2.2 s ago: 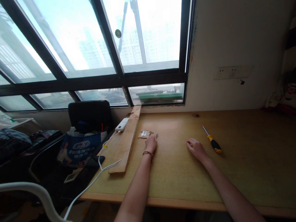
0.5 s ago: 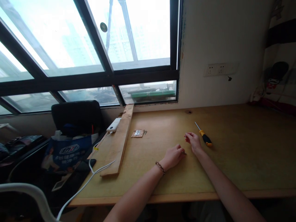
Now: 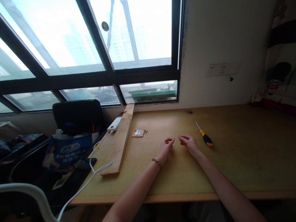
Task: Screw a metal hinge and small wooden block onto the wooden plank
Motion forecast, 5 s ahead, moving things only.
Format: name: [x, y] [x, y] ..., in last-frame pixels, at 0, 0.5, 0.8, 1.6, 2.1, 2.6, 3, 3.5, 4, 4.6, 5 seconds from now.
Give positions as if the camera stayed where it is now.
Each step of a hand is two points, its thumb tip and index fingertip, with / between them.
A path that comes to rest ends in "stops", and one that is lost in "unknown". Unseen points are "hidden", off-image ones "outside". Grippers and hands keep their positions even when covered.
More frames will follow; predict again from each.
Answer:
first bunch of metal screws: [179, 138] [175, 140] [175, 140] [193, 134] [192, 134] [192, 135] [193, 135] stops
second bunch of metal screws: [146, 132] [146, 132] [146, 132] [146, 132] [146, 132] [149, 133] [149, 134] [156, 132] [175, 139] stops
left hand: [175, 139]/[174, 141] [175, 140]/[175, 141] [176, 140]/[175, 141] [148, 134]/[150, 133] [148, 134]/[146, 132] [148, 134]/[146, 133] [147, 135]/[145, 134] [156, 134]/[156, 135] [176, 140]/[175, 142] [175, 140]/[176, 140] [175, 141]/[177, 140]
right hand: [179, 138]/[179, 137] [176, 142]/[175, 140] [175, 142]/[175, 140] [194, 134]/[192, 136] [194, 135]/[194, 136] [193, 135]/[193, 137] [195, 135]/[195, 135] [182, 136]/[181, 137] [176, 140]/[175, 139] stops

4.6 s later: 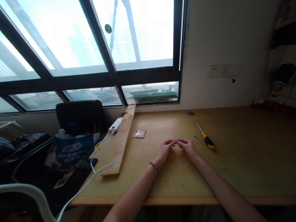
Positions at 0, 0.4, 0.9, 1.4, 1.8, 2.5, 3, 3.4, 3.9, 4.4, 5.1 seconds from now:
second bunch of metal screws: [176, 141] [176, 141] [176, 141] [192, 135] [193, 137] [193, 138] [194, 137] [196, 136] [197, 136] hidden hidden
left hand: [176, 141]/[177, 142] [176, 142]/[178, 141] [176, 144]/[173, 139] [175, 144]/[173, 136] [174, 144]/[174, 137] [174, 145]/[174, 138] [175, 145]/[174, 138] [174, 145]/[174, 139] [174, 145]/[174, 139] [174, 144]/[174, 146] [178, 144]/[175, 150]
right hand: [177, 141]/[176, 140] [177, 141]/[176, 140] [176, 143]/[175, 142] [192, 136]/[192, 137] [193, 138]/[193, 139] [193, 138]/[194, 139] [195, 137]/[196, 139] [197, 137]/[198, 137] [197, 136]/[198, 137] [196, 137]/[196, 135] [190, 136]/[190, 135]

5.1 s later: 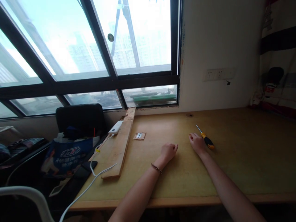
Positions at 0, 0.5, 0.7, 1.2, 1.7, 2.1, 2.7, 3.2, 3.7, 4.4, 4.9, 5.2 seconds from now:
long wooden plank: [120, 141] [120, 141] [120, 141] [120, 141] [120, 141] [120, 141] [122, 141] [141, 131] [169, 136] [175, 140] stops
left hand: [178, 145]/[175, 151] [178, 146]/[175, 151] [177, 146]/[175, 152] [176, 147]/[175, 152] [175, 146]/[175, 148] [160, 138]/[160, 138] [128, 144]/[117, 143] [143, 142]/[131, 134] unknown
right hand: [190, 137]/[189, 136] [187, 138]/[186, 139] [185, 140]/[184, 141] [181, 143]/[181, 145] [181, 143]/[180, 145] [181, 143]/[180, 145] [179, 143]/[178, 145] [173, 142]/[172, 142] [172, 139]/[173, 134] [178, 139]/[177, 135] [177, 138]/[177, 136] [179, 137]/[179, 139]

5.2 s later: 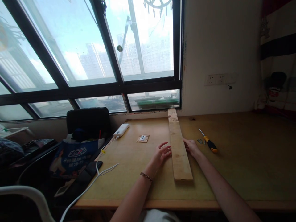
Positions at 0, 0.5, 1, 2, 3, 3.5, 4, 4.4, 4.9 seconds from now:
small wooden block: [142, 139] [142, 139] [142, 139] [142, 139] [142, 139] [147, 137] [151, 136] [169, 139] [175, 141]
metal hinge: [143, 138] [143, 138] [143, 138] [143, 138] [145, 137] [147, 136] [150, 135] [167, 138] [174, 139]
left hand: [168, 146]/[167, 143] [169, 147]/[168, 142] [171, 148]/[171, 141] [168, 147]/[170, 141] [152, 137]/[144, 133] [149, 138]/[142, 137] [154, 137]/[149, 134] [171, 142]/[168, 137] [175, 143]/[171, 136]
right hand: [182, 139]/[182, 142] [182, 139]/[182, 141] [183, 139]/[182, 140] [184, 139]/[187, 137] [186, 137]/[188, 135] [184, 137]/[186, 135] [185, 136]/[186, 135] [181, 136]/[180, 135] [179, 139]/[181, 136]

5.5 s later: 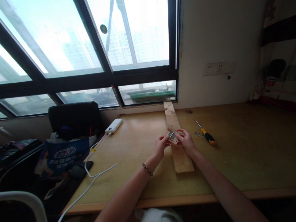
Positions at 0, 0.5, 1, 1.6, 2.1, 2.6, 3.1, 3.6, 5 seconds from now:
small wooden block: [173, 137] [169, 131] [165, 133] [157, 131] [161, 125] [162, 123] [160, 124] stops
metal hinge: [172, 136] [172, 136] [174, 135] [181, 129] [172, 120] [169, 122] [166, 123] stops
left hand: [170, 136]/[170, 137] [170, 137]/[169, 135] [170, 137]/[171, 134] [160, 132]/[159, 130] [162, 125]/[162, 125] [164, 124]/[164, 124] stops
right hand: [175, 134]/[177, 130] [174, 136]/[177, 131] [176, 135]/[176, 132] [180, 129]/[182, 127] [170, 122]/[171, 118] [168, 125]/[167, 121] [168, 125]/[167, 123] [169, 124]/[168, 122] [201, 131]/[201, 132]

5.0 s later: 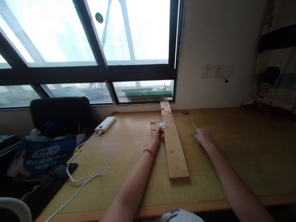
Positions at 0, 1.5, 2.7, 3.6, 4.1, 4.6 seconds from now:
right hand: [197, 134]/[197, 135] [163, 122]/[162, 122] [161, 124]/[159, 124] [162, 123]/[161, 122] stops

